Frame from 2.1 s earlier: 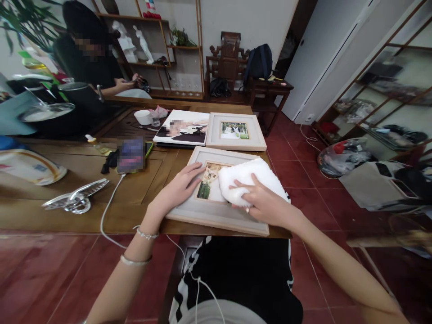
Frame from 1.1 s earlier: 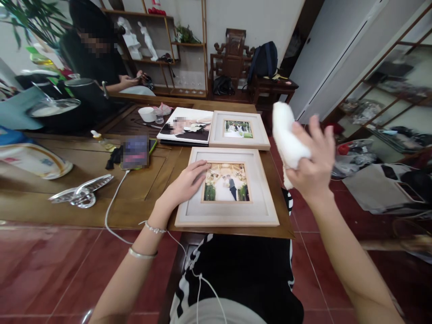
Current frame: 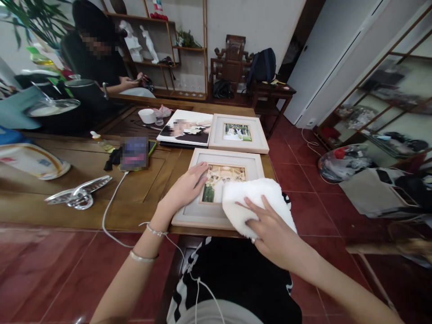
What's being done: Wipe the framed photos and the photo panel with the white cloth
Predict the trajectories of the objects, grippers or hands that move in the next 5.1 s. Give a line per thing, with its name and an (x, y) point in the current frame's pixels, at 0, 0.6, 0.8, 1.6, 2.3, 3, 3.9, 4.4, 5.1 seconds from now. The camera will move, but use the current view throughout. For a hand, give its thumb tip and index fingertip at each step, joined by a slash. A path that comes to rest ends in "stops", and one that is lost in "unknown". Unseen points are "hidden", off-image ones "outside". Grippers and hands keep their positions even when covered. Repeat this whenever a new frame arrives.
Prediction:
fluffy white cloth: (257, 205) (251, 164) (255, 188) (251, 155) (246, 213) (250, 171) (245, 158) (247, 200) (245, 159)
right hand: (260, 235)/(241, 232) (244, 179)/(232, 174) (248, 211)/(235, 205) (242, 166)/(234, 158) (237, 242)/(223, 238) (243, 189)/(230, 183) (237, 175)/(227, 169) (242, 225)/(225, 224) (235, 175)/(224, 166)

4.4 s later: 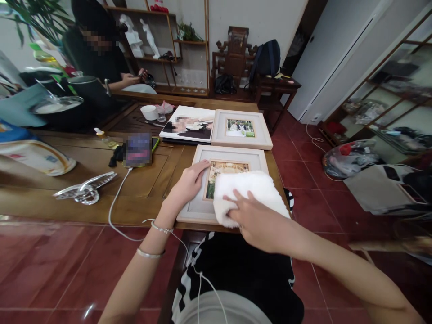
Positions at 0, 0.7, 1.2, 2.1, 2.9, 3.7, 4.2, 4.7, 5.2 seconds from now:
fluffy white cloth: (250, 196) (248, 155) (224, 149) (278, 174) (245, 201) (266, 197) (229, 157) (225, 190) (273, 196)
left hand: (204, 170)/(213, 165) (204, 172)/(213, 166) (205, 171)/(214, 167) (204, 172)/(213, 166) (203, 173)/(213, 168) (205, 172)/(213, 166) (208, 170)/(207, 151) (203, 169)/(209, 157) (210, 176)/(214, 166)
right hand: (245, 221)/(228, 220) (237, 171)/(227, 162) (219, 165)/(210, 161) (271, 189)/(258, 187) (233, 227)/(220, 224) (258, 218)/(243, 214) (213, 174)/(208, 169) (204, 213)/(201, 208) (274, 224)/(258, 228)

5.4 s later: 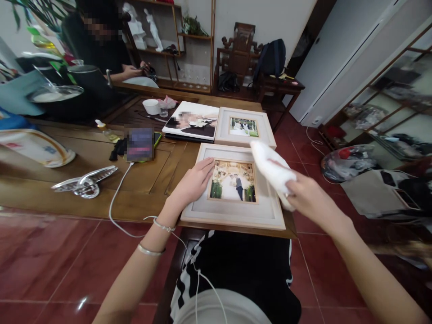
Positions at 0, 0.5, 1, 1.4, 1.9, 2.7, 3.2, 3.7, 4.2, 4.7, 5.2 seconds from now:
fluffy white cloth: (273, 171) (260, 154) (262, 211) (264, 159) (266, 193) (256, 152) (263, 215) (259, 172) (251, 162) (258, 204) (257, 153)
right hand: (293, 189)/(282, 197) (253, 172)/(246, 170) (255, 245)/(239, 237) (254, 171)/(247, 161) (256, 217)/(243, 213) (245, 165)/(236, 156) (252, 244)/(235, 237) (247, 184)/(239, 178) (242, 179)/(231, 175) (255, 233)/(237, 230) (245, 168)/(235, 157)

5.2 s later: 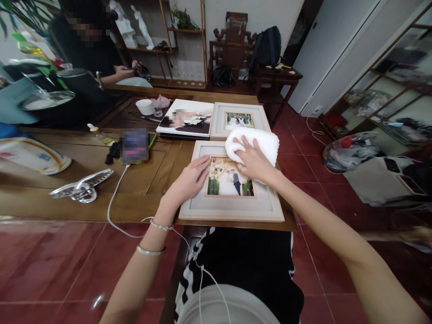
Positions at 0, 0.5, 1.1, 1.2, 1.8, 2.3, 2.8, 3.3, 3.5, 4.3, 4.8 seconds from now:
fluffy white cloth: (252, 147) (252, 188) (252, 158) (251, 149) (248, 175) (248, 197) (241, 147) (244, 209) (242, 205) (225, 159) (235, 190)
left hand: (210, 171)/(214, 160) (209, 170)/(214, 159) (210, 170)/(214, 160) (210, 170)/(214, 160) (209, 170)/(214, 160) (209, 170)/(214, 160) (209, 169)/(214, 159) (207, 169)/(213, 159) (207, 169)/(213, 159) (200, 163)/(205, 147) (202, 164)/(208, 154)
right hand: (241, 163)/(231, 153) (248, 213)/(232, 211) (243, 176)/(230, 169) (240, 165)/(229, 157) (244, 196)/(228, 193) (244, 227)/(225, 221) (238, 164)/(223, 160) (235, 238)/(220, 233) (236, 235)/(220, 231) (212, 179)/(204, 172) (225, 217)/(219, 216)

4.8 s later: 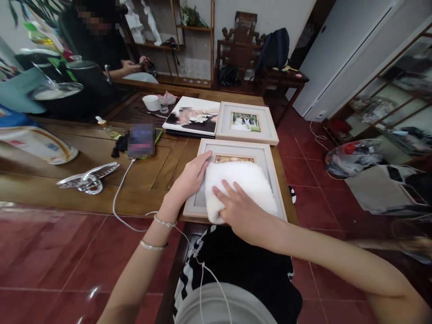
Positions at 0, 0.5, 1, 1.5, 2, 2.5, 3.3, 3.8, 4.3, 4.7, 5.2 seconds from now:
fluffy white cloth: (240, 190) (278, 180) (223, 147) (258, 149) (281, 171) (282, 186) (282, 188) (246, 208) (280, 214) (241, 208) (224, 196)
left hand: (208, 162)/(214, 153) (213, 167)/(219, 160) (213, 170)/(219, 168) (214, 169)/(220, 167) (215, 168)/(218, 159) (216, 169)/(220, 161) (215, 168)/(219, 161) (214, 168)/(218, 161) (216, 169)/(219, 162) (214, 166)/(218, 162) (208, 161)/(215, 155)
right hand: (229, 216)/(222, 215) (292, 194)/(272, 197) (228, 163)/(216, 164) (258, 163)/(251, 166) (279, 186)/(267, 190) (284, 206)/(267, 200) (274, 206)/(259, 204) (223, 232)/(218, 224) (259, 231)/(249, 227) (219, 230)/(215, 226) (205, 219)/(201, 213)

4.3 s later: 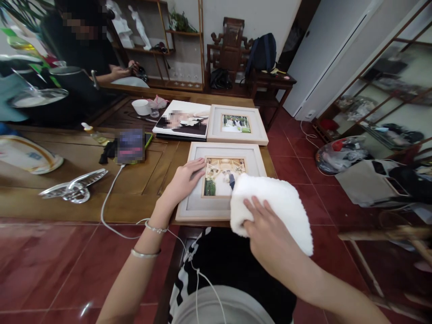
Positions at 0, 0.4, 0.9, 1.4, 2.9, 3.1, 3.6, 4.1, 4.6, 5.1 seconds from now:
fluffy white cloth: (270, 212) (232, 208) (216, 197) (249, 117) (255, 196) (255, 177) (251, 161) (253, 183) (247, 161) (246, 203)
left hand: (208, 171)/(210, 164) (205, 168)/(210, 164) (198, 163)/(206, 157) (207, 173)/(211, 165) stops
right hand: (250, 229)/(241, 226) (211, 231)/(208, 228) (196, 221)/(193, 215) (242, 137)/(228, 129) (269, 224)/(250, 228) (256, 199)/(238, 192) (243, 177)/(232, 172) (251, 205)/(235, 197) (244, 178)/(229, 175) (242, 230)/(223, 224)

